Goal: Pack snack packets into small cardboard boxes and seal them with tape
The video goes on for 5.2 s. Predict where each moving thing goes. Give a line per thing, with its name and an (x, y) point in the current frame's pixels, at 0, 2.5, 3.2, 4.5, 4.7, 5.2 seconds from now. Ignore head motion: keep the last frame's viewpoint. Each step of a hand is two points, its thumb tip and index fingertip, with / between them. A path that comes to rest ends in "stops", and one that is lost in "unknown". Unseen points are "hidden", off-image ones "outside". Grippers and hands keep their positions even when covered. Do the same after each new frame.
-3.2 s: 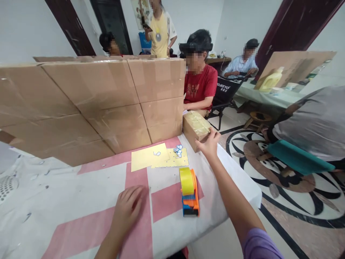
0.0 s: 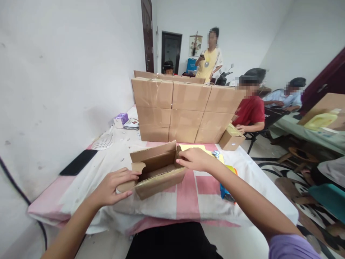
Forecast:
small taped cardboard box: (157, 171) (164, 166) (164, 175) (170, 170) (168, 171) (169, 173)
purple snack packet: (121, 119) (135, 143) (163, 175) hidden hidden hidden
left hand: (130, 190)/(138, 180) (132, 133)/(134, 132) (167, 170)/(157, 172) (163, 175)/(164, 160) (166, 180)/(166, 168) (167, 178)/(165, 166)
right hand: (178, 161)/(187, 164) (195, 177)/(188, 171) (194, 179)/(190, 174) (205, 162)/(202, 156) (232, 167)/(241, 165) (227, 181)/(225, 179)

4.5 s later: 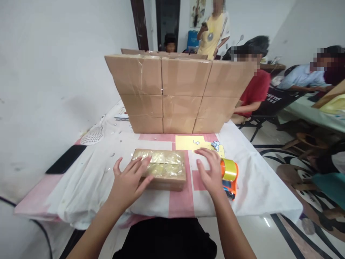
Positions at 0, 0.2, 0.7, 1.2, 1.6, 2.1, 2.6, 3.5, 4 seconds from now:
small taped cardboard box: (160, 168) (158, 169) (159, 170) (156, 175) stops
orange and blue tape dispenser with yellow tape: (229, 177) (229, 177) (228, 184) (215, 196) (219, 187) (224, 209) outside (221, 174) (221, 174)
left hand: (151, 174)/(152, 157) (156, 179)/(156, 165) (157, 176)/(156, 163) (200, 204)/(197, 198) (217, 216)/(209, 226) (227, 256)/(220, 250) (192, 226)/(194, 235) (162, 200)/(156, 184) (173, 208)/(165, 182)
right hand: (201, 159)/(198, 152) (233, 162)/(245, 159) (227, 178)/(225, 175) (241, 197)/(222, 190) (239, 192)/(224, 194) (254, 205)/(241, 207) (291, 253)/(257, 249) (186, 193)/(187, 183) (190, 160)/(191, 161)

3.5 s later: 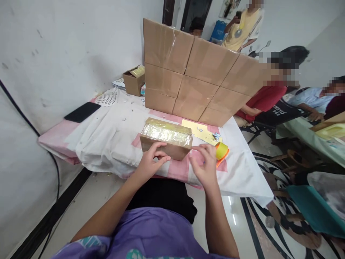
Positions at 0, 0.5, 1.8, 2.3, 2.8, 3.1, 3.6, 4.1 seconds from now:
small taped cardboard box: (166, 139) (166, 140) (167, 137) (254, 117) (242, 128) (239, 121) stops
small taped cardboard box: (134, 81) (134, 81) (134, 81) (134, 81) (134, 81) (134, 81) (134, 81) (130, 69)
left hand: (169, 157)/(165, 145) (177, 164)/(173, 146) (178, 152)/(181, 139) (177, 159)/(179, 152) (179, 161)/(182, 156) (176, 162)/(180, 158) (141, 82)/(135, 76) (126, 69)/(125, 69)
right hand: (191, 154)/(192, 149) (200, 131)/(199, 134) (181, 160)/(194, 132) (251, 141)/(287, 138) (236, 133)/(254, 132) (229, 125)/(247, 121) (233, 139)/(239, 138) (235, 138)/(239, 138)

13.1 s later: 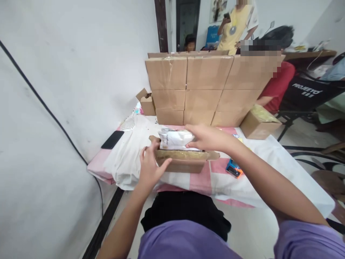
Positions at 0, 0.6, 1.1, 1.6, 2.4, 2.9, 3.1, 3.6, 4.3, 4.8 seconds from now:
small taped cardboard box: (182, 158) (185, 153) (185, 157) (183, 155) (182, 152) (181, 154) (179, 154) (179, 151) (180, 156) (180, 156)
white snack packet: (177, 140) (174, 147) (172, 157) (178, 156) hidden hidden hidden hidden hidden hidden
orange and blue tape dispenser with yellow tape: (234, 168) (234, 168) (234, 168) (234, 168) (234, 168) (234, 168) (234, 168) (237, 157) (235, 164) (255, 158)
left hand: (168, 157)/(157, 141) (165, 170)/(171, 172) (159, 169)/(165, 168) (161, 163)/(157, 156) (165, 151)/(164, 136) (184, 160)/(181, 147) (185, 158)/(182, 148) (197, 157)/(198, 152) (230, 176)/(230, 184) (232, 190)/(233, 197)
right hand: (187, 145)/(187, 138) (185, 147)/(181, 143) (183, 159)/(180, 160) (215, 145)/(213, 142) (208, 140)/(206, 129) (260, 145)/(259, 142) (263, 145)/(266, 145) (239, 151)/(235, 151) (249, 158)/(240, 170) (287, 146)/(267, 152)

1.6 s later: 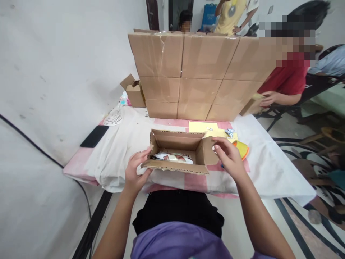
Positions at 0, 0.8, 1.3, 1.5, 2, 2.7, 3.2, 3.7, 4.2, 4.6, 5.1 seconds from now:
orange and blue tape dispenser with yellow tape: (239, 151) (239, 151) (239, 151) (239, 151) (235, 155) (237, 165) (260, 161) (246, 173) (237, 210) (237, 215) (239, 207)
left hand: (152, 166)/(148, 159) (157, 152)/(156, 134) (179, 161)/(176, 145) (180, 158)/(177, 146) (195, 159)/(196, 153) (231, 179)/(229, 187) (233, 195)/(233, 202) (223, 195)/(222, 201) (224, 226)/(216, 228) (229, 234)/(217, 235) (216, 218)/(211, 216)
right hand: (215, 145)/(212, 140) (207, 138)/(205, 126) (261, 143)/(260, 139) (262, 142)/(264, 141) (237, 149)/(232, 148) (252, 160)/(240, 172) (299, 149)/(274, 154) (282, 157)/(256, 158) (254, 189)/(249, 194) (261, 196)/(250, 194) (266, 194)/(250, 193)

